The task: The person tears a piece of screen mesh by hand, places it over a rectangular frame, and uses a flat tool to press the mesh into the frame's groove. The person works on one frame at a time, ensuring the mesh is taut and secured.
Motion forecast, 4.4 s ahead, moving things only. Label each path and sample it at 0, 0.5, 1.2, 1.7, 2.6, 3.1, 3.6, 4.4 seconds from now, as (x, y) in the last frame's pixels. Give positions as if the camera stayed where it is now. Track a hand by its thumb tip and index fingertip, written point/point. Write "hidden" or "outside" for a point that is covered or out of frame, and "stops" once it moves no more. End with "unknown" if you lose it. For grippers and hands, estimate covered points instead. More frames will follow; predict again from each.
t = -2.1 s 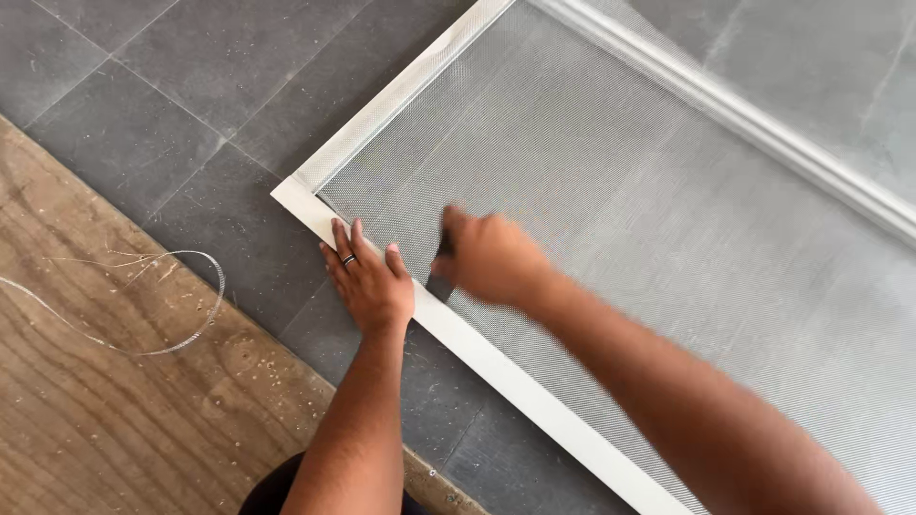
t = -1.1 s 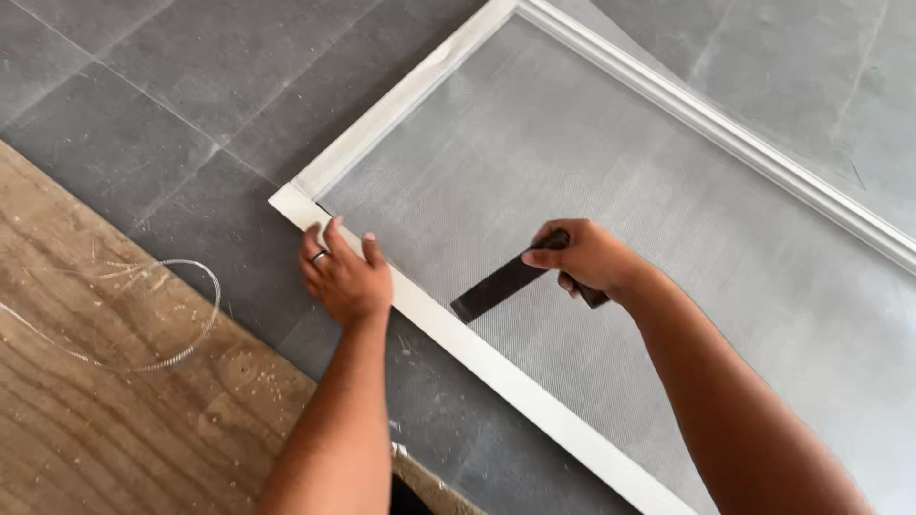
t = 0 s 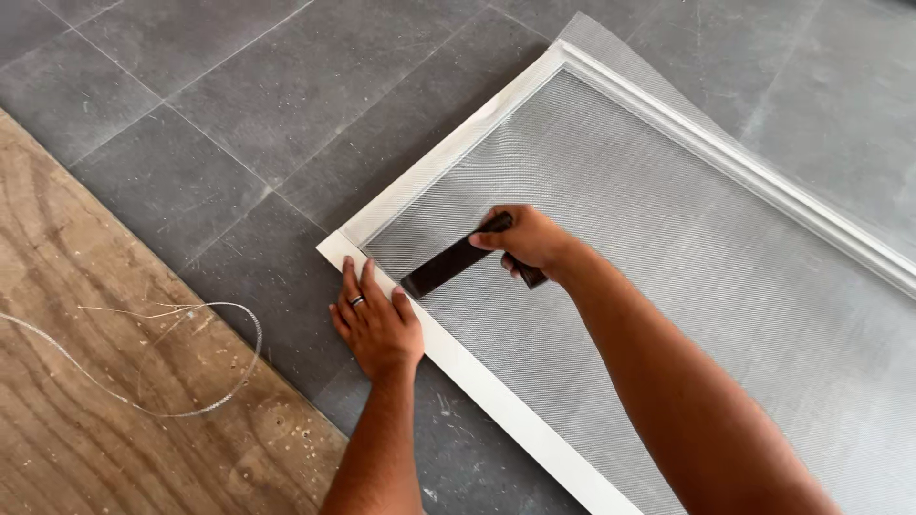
white window frame with screen mesh: (687, 343) (687, 343) (687, 343) (687, 343) (740, 397) (814, 388) (859, 411) outside
dark metal try square: (475, 250) (462, 237) (442, 234) (430, 230) outside outside outside (762, 458)
left hand: (397, 288)/(362, 259) (400, 286)/(357, 255) (400, 288)/(357, 256) (399, 283)/(353, 248) (516, 396)/(511, 354) (599, 469)/(603, 415) outside outside
right hand: (477, 240)/(487, 241) (452, 231)/(461, 230) (436, 227)/(446, 226) (423, 206)/(435, 202) outside outside outside outside

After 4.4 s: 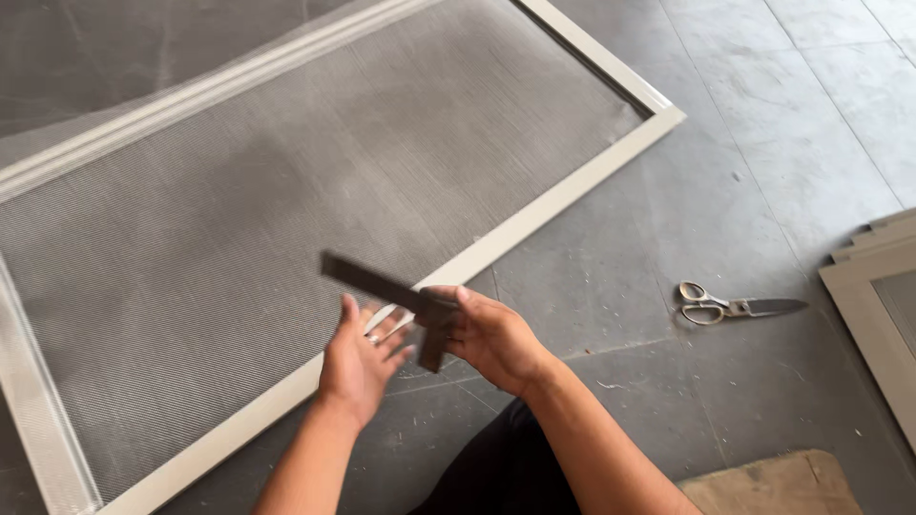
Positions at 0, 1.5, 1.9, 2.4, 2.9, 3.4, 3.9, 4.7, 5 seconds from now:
white window frame with screen mesh: (301, 207) (396, 198) (422, 191) (423, 206) (417, 211) (372, 212) (378, 216) (382, 212) (393, 213)
dark metal try square: (404, 298) (9, 508) stops
large metal scissors: (733, 306) hidden (621, 309) (554, 337) hidden hidden hidden hidden hidden
left hand: (358, 302)/(372, 302) (177, 419)/(166, 416) (271, 406)/(241, 394) (199, 298)/(151, 291) (172, 236)/(159, 248) (156, 243)/(131, 231) (158, 244)/(139, 234) (154, 242)/(137, 232) (156, 243)/(129, 235)
right hand: (468, 293)/(433, 294) (573, 329)/(593, 325) (543, 336)/(562, 328) (486, 382)/(509, 368) (202, 292)/(236, 281) (160, 257)/(173, 208) (162, 277)/(170, 216) (187, 306)/(206, 250) (193, 342)/(208, 280)

